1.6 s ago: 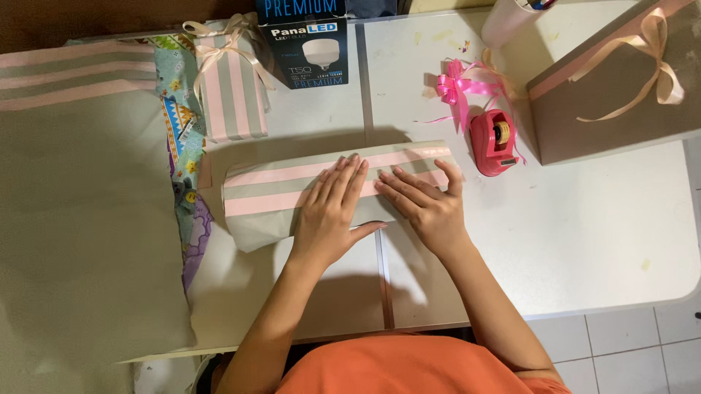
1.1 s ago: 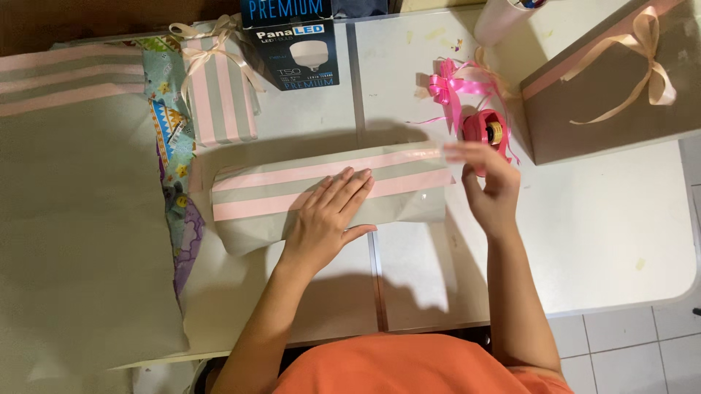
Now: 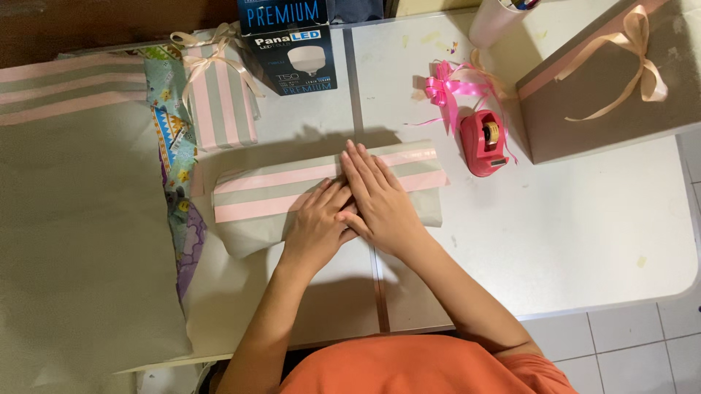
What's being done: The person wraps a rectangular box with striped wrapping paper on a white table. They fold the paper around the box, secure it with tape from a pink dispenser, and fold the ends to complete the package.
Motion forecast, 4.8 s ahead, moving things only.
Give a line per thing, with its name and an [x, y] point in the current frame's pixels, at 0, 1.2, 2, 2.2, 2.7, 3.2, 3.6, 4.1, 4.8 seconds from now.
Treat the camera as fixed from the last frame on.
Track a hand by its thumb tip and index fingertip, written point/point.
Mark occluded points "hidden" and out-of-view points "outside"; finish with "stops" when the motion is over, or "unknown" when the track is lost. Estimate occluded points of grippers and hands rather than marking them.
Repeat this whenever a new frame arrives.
right hand: [336, 211]/[348, 151] [419, 149]/[416, 142] [429, 211]/[433, 181] [486, 172]/[502, 155] [479, 159]/[489, 159] [497, 157]/[493, 170] [494, 158]/[488, 173] [491, 161]/[487, 176] [490, 164]/[496, 176]

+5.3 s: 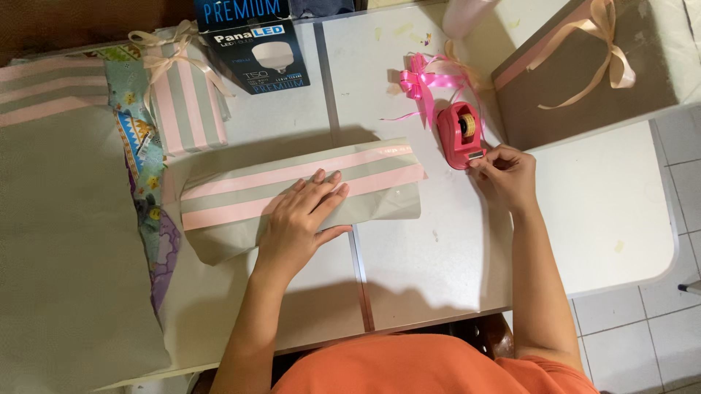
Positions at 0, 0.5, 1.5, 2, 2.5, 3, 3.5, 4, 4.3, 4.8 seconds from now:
box wrapped in grey and pink striped paper: [302, 197] [302, 201] [298, 197] [297, 195] [300, 195] [302, 197] [302, 203] [307, 198] [309, 196] [357, 217]
left hand: [349, 231]/[346, 188] [349, 231]/[343, 188] [349, 231]/[334, 179] [347, 230]/[344, 185] [348, 229]/[349, 187] [351, 231]/[345, 189] [341, 230]/[355, 209] [239, 248]/[210, 232] [248, 251]/[242, 242] [264, 245]/[255, 223]
right hand: [473, 161]/[481, 168] [476, 182]/[473, 182] [375, 203]/[393, 187] [383, 197]/[390, 183] [395, 211]/[403, 198] [442, 205]/[448, 203] [441, 208]/[448, 207] [364, 241]/[391, 213] [310, 240]/[294, 194] [356, 234]/[349, 186]

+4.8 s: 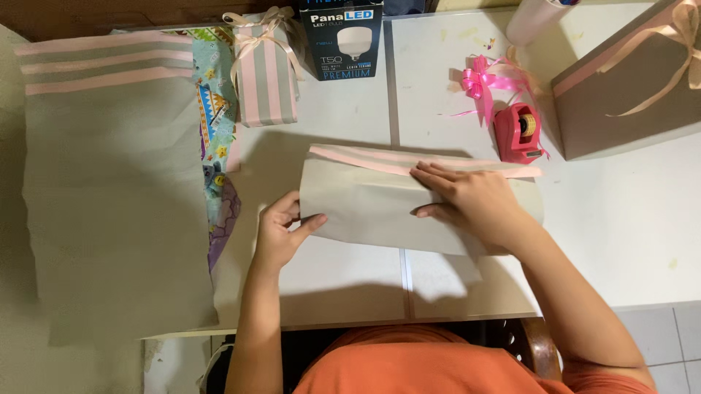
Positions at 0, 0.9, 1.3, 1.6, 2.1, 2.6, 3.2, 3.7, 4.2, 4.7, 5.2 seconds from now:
box wrapped in grey and pink striped paper: [419, 200] [433, 211] [435, 211] [443, 194] [456, 188] [467, 181] [458, 183] stops
left hand: [324, 218]/[317, 196] [371, 194]/[358, 177] [369, 191]/[354, 176] [395, 193]/[378, 182] [384, 189]/[388, 193] [383, 199]/[386, 192] [353, 184]/[357, 189] [348, 178]/[344, 179] [350, 178]/[345, 191] [370, 174]/[362, 179] [329, 190]/[310, 179]
right hand: [419, 215]/[417, 168] [432, 193]/[427, 168] [393, 166]/[383, 154] [402, 166]/[383, 150] [389, 147]/[379, 150] [388, 171]/[375, 168] [383, 173]/[371, 169] [383, 165]/[386, 164] [373, 168]/[397, 165] [379, 168]/[394, 170] [378, 169]/[393, 171]

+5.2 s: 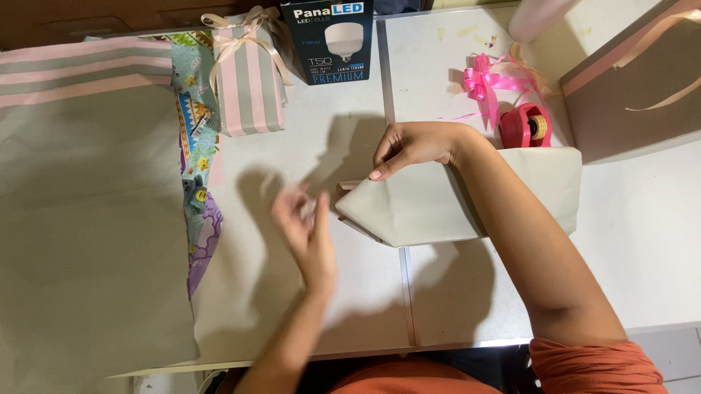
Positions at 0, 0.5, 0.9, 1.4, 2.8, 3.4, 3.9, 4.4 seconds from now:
left hand: [321, 207]/[299, 194] [396, 246]/[403, 236] [386, 230]/[393, 222] [376, 217]/[355, 202] [365, 202]/[355, 183] [366, 192]/[364, 190] [380, 202]/[360, 182] [388, 237]/[374, 195]
right hand: [374, 182]/[390, 183] [375, 186]/[382, 188] [373, 186]/[382, 186] [364, 182]/[376, 182] [372, 182]/[385, 178] [373, 181]/[377, 180] [357, 189]/[377, 203] [345, 178]/[371, 195]

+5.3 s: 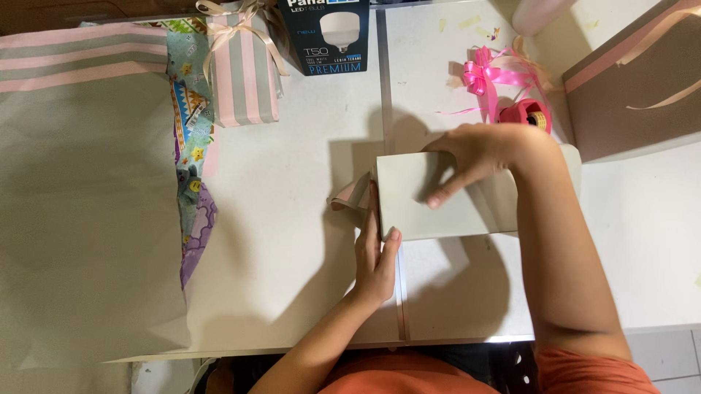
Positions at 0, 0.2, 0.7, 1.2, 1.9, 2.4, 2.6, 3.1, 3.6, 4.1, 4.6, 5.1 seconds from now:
box wrapped in grey and pink striped paper: [473, 194] [476, 199] [446, 183] [436, 188] [409, 228] [403, 232] [403, 234] [391, 241] [380, 245] [382, 244] [379, 246] [378, 249]
left hand: [396, 230]/[373, 186] [391, 237]/[380, 187] [348, 234]/[348, 178] [353, 208]/[333, 188] [336, 210]/[328, 209] [331, 209]/[328, 194] [329, 193]/[330, 182] [336, 155]/[345, 156] [339, 156]/[349, 149] [339, 154]/[351, 155] [336, 154]/[348, 160] [335, 152]/[331, 142]
right hand: [431, 211]/[423, 161] [435, 218]/[425, 167] [388, 216]/[403, 169] [377, 216]/[368, 203] [369, 293]/[362, 286] [376, 178]/[363, 140] [371, 166]/[381, 159] [377, 148]/[369, 137] [361, 128]/[358, 132] [353, 108]/[356, 109] [384, 97]/[374, 112] [386, 145]/[379, 130]

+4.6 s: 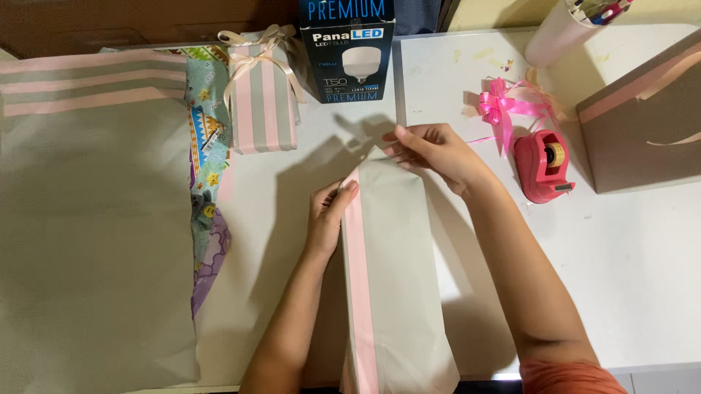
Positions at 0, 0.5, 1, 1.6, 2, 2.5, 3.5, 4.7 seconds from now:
box wrapped in grey and pink striped paper: [394, 276] [393, 279] [393, 285] [393, 286] [395, 288] [393, 286] [392, 287] [392, 252]
left hand: [353, 183]/[363, 188] [352, 181]/[347, 171] [347, 181]/[343, 162] [343, 174]/[310, 150] [356, 197]/[369, 185] [350, 194]/[364, 186] [347, 191]/[358, 191] [344, 157]/[352, 162]
right hand: [401, 129]/[390, 142] [403, 176]/[395, 160] [401, 168]/[400, 146] [379, 210]/[362, 184] [400, 195]/[392, 186] [404, 179]/[393, 184] [407, 169]/[392, 187] [429, 196]/[416, 160]

